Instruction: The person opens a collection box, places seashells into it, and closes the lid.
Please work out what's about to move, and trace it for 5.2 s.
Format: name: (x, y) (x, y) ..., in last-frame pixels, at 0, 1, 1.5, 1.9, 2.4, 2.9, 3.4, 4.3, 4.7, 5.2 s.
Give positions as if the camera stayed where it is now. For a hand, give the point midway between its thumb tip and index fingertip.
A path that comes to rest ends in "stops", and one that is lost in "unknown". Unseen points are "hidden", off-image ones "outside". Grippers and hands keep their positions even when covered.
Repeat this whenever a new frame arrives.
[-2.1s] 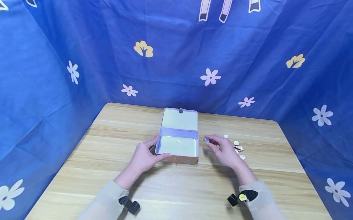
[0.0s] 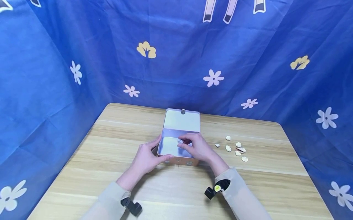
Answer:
rounded white seashell: (244, 159) (244, 159) (244, 159) (244, 159) (244, 159) (244, 159) (245, 159) (243, 151) (234, 147) (220, 143)
right hand: (169, 143) (182, 142) (204, 142) (219, 144) (231, 147) (237, 153) (235, 159) (232, 151) (223, 147) (209, 142)

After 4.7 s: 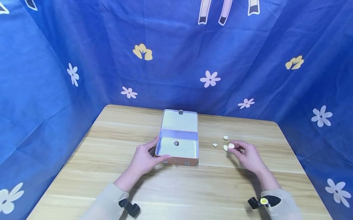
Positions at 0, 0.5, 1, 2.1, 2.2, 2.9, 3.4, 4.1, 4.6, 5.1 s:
rounded white seashell: (231, 146) (217, 142) (202, 139) (177, 140) (176, 140) (173, 142) hidden hidden hidden hidden
right hand: (220, 147) (206, 142) (191, 139) (166, 141) (165, 141) (162, 144) (164, 141) (193, 137) (205, 141) (206, 144)

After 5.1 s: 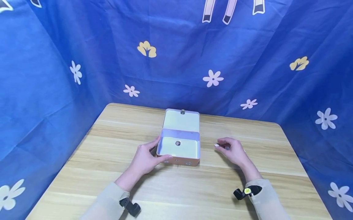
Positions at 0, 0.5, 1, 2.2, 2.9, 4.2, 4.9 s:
small white seashell: (216, 145) (217, 145) (217, 145) (213, 140) (202, 138) (177, 137) (186, 146)
right hand: (208, 144) (207, 146) (206, 147) (203, 140) (190, 140) (168, 142) (166, 142)

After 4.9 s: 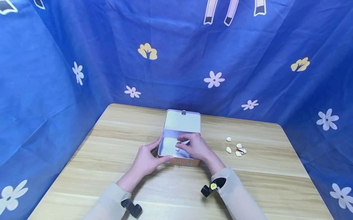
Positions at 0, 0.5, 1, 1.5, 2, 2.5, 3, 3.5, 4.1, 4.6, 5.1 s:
oval white seashell: (228, 150) (228, 150) (228, 150) (228, 150) (228, 150) (228, 150) (229, 149) (230, 149) (224, 145) (215, 143) (198, 141)
right hand: (167, 143) (172, 141) (192, 140) (209, 142) (216, 146) (217, 147) (218, 149) (218, 149) (213, 145) (203, 143) (185, 142)

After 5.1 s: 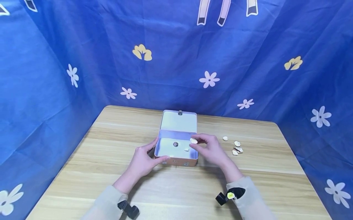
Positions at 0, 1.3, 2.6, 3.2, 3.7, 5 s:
oval white seashell: (194, 141) (176, 144) (171, 144) stops
right hand: (181, 142) (165, 145) (195, 143) (222, 145) (232, 148) (229, 147)

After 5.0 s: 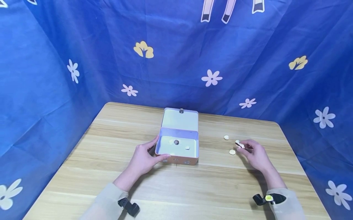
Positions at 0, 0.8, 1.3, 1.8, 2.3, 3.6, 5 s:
white seashell with dark streak: (240, 145) (228, 138) (215, 136) (201, 135) (190, 137) (175, 141) (180, 153)
right hand: (230, 147) (218, 138) (204, 136) (190, 136) (179, 137) (164, 143) (202, 141)

